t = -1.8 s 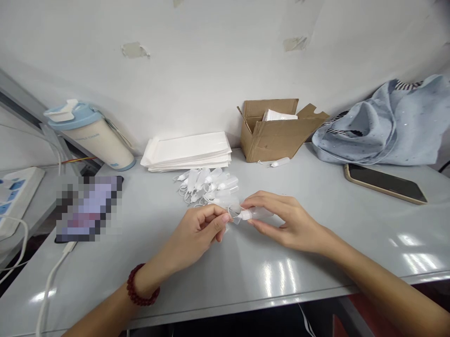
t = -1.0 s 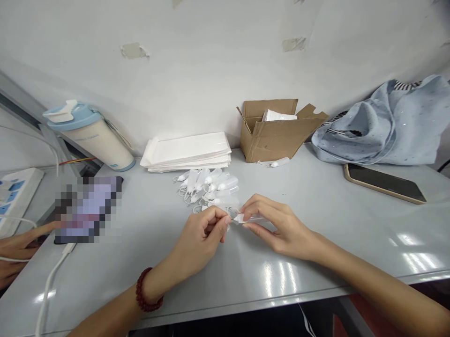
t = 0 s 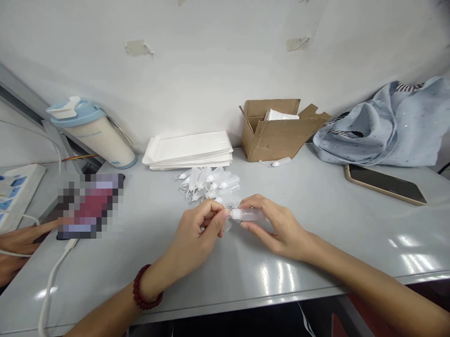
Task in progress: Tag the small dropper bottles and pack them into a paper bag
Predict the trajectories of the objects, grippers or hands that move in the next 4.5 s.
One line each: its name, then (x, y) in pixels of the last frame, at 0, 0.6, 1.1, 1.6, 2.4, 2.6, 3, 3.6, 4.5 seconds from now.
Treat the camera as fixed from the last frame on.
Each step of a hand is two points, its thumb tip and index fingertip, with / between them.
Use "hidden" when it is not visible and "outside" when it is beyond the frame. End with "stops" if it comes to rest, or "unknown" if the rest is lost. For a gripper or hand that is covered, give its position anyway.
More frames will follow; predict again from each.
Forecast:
small translucent dropper bottle: (247, 214) (237, 202) (226, 194) (228, 193) (228, 193) (228, 193) hidden hidden hidden
small translucent dropper bottle: (282, 162) (282, 162) (282, 162) (279, 164) (286, 170) (279, 171) (258, 201) (259, 199) (253, 203)
left hand: (227, 211)/(223, 225) (218, 199)/(216, 212) (211, 194)/(209, 198) (211, 199)/(211, 190) (212, 200)/(211, 191) (213, 199)/(212, 191) (223, 209)/(225, 201) (222, 210)/(222, 226) (223, 207)/(229, 219)
right hand: (246, 225)/(241, 211) (249, 213)/(243, 200) (273, 176)/(268, 169) (280, 177)/(274, 167) (285, 173)/(281, 171) (278, 173)/(275, 172) (258, 201)/(247, 202) (255, 206)/(246, 200) (253, 211)/(244, 204)

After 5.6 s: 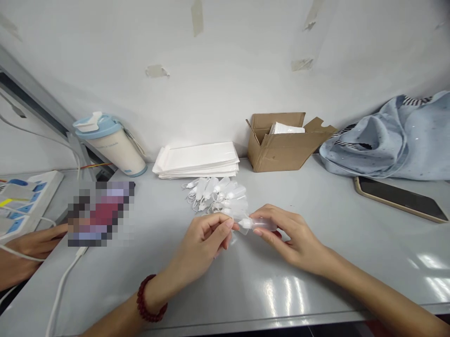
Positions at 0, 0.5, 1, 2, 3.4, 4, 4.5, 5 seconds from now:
small translucent dropper bottle: (257, 224) (256, 224) (254, 223) (234, 196) hidden hidden hidden hidden
white padded paper bag: (198, 155) (198, 155) (198, 155) (198, 155) (198, 155) (199, 155) (206, 151) (246, 201)
left hand: (234, 219)/(238, 235) (235, 226)/(234, 243) (235, 224)/(234, 236) (213, 200)/(215, 206) (182, 179)/(184, 184) (179, 171)/(181, 173) (185, 166)/(187, 171) (236, 237)/(245, 233)
right hand: (259, 231)/(250, 223) (258, 231)/(250, 223) (258, 227)/(252, 221) (262, 207)/(255, 198) (264, 214)/(262, 220) (262, 216)/(261, 222) (266, 212)/(262, 216) (279, 204)/(268, 200)

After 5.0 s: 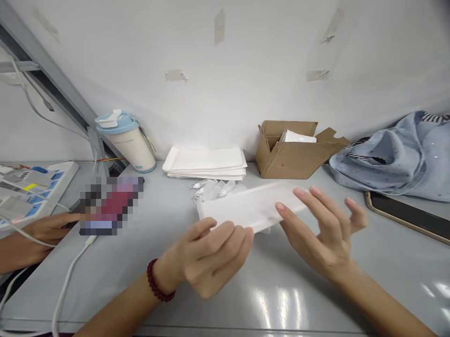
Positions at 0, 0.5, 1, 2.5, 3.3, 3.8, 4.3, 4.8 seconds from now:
small translucent dropper bottle: hidden hidden hidden (209, 184) (221, 185) (226, 190) (237, 202) hidden
white padded paper bag: (253, 207) (283, 199) (269, 201) (290, 221) (296, 221) stops
left hand: (241, 242)/(251, 238) (227, 200)/(223, 183) (223, 194)/(199, 164) (206, 188)/(207, 178) (216, 187)/(206, 174) (219, 188)/(207, 187) (235, 208)/(244, 204) (217, 205)/(216, 195)
right hand: (286, 213)/(275, 208) (284, 218)/(277, 214) (271, 221)/(264, 205) (275, 226)/(265, 195) stops

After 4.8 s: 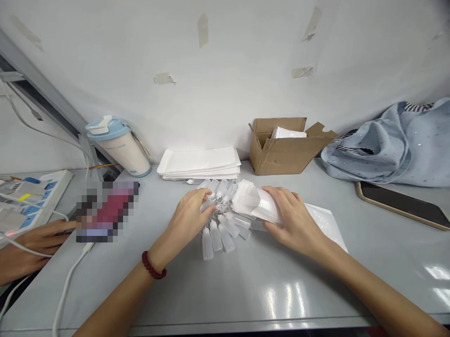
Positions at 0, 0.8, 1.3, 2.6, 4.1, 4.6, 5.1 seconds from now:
small translucent dropper bottle: (220, 192) (232, 198) (242, 210) (251, 219) hidden hidden hidden
white padded paper bag: (290, 213) (291, 218) (292, 220) (294, 222) (291, 231) (293, 234) (297, 224)
left hand: (213, 204)/(212, 195) (221, 193)/(220, 195) (235, 211)/(240, 213) (245, 226)/(249, 213) (242, 234)/(249, 238) (248, 242)/(246, 257) (220, 202)/(224, 191)
right hand: (268, 218)/(261, 192) (267, 221)/(257, 196) (267, 226)/(255, 199) (260, 226)/(253, 200) (256, 248)/(242, 216) (258, 256)/(240, 222) (267, 232)/(253, 201)

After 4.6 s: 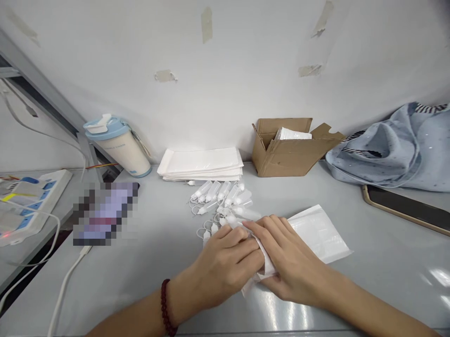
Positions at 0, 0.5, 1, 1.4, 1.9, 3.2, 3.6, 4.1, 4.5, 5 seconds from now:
small translucent dropper bottle: hidden (242, 200) (240, 201) (240, 201) (242, 201) (251, 239) (254, 241) (261, 231) (250, 229) hidden
white padded paper bag: (299, 242) (310, 232) (319, 240) (326, 238) (322, 238) (307, 240) (310, 242) (321, 239) (303, 239) (293, 238)
left hand: (251, 249)/(250, 265) (222, 206)/(226, 195) (229, 212)/(236, 212) (221, 205)/(227, 207) (222, 211)/(238, 207) (241, 239)/(239, 254) (250, 243)/(247, 251) (250, 229)/(253, 233) (246, 226)/(243, 241) (247, 238)/(254, 245)
right hand: (262, 263)/(243, 228) (271, 238)/(256, 206) (274, 239)/(257, 202) (276, 237)/(259, 201) (271, 238)/(256, 204) (262, 252)/(243, 217) (263, 259)/(243, 216) (267, 245)/(259, 207) (270, 245)/(275, 231) (269, 245)/(275, 239)

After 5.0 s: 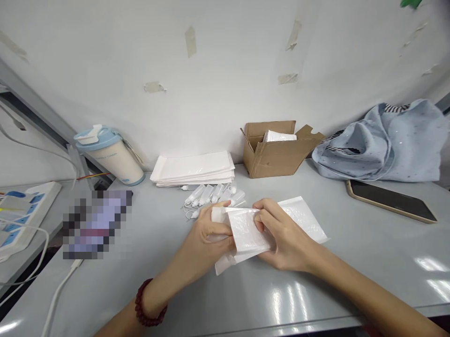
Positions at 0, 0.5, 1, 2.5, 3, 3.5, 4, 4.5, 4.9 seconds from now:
white padded paper bag: (271, 229) (271, 234) (263, 217) (304, 190) (316, 194) stops
white padded paper bag: (193, 166) (193, 166) (193, 166) (193, 166) (193, 166) (194, 165) (225, 199) (248, 177) (238, 191)
left hand: (239, 238)/(245, 244) (235, 235)/(238, 234) (222, 205)/(232, 210) unknown
right hand: (260, 243)/(265, 236) (259, 244)/(261, 240) (264, 224)/(237, 212) (276, 199)/(262, 186) (265, 207)/(264, 175) (267, 207)/(261, 186) (263, 206)/(259, 189) (285, 197)/(274, 194) (277, 204)/(264, 195)

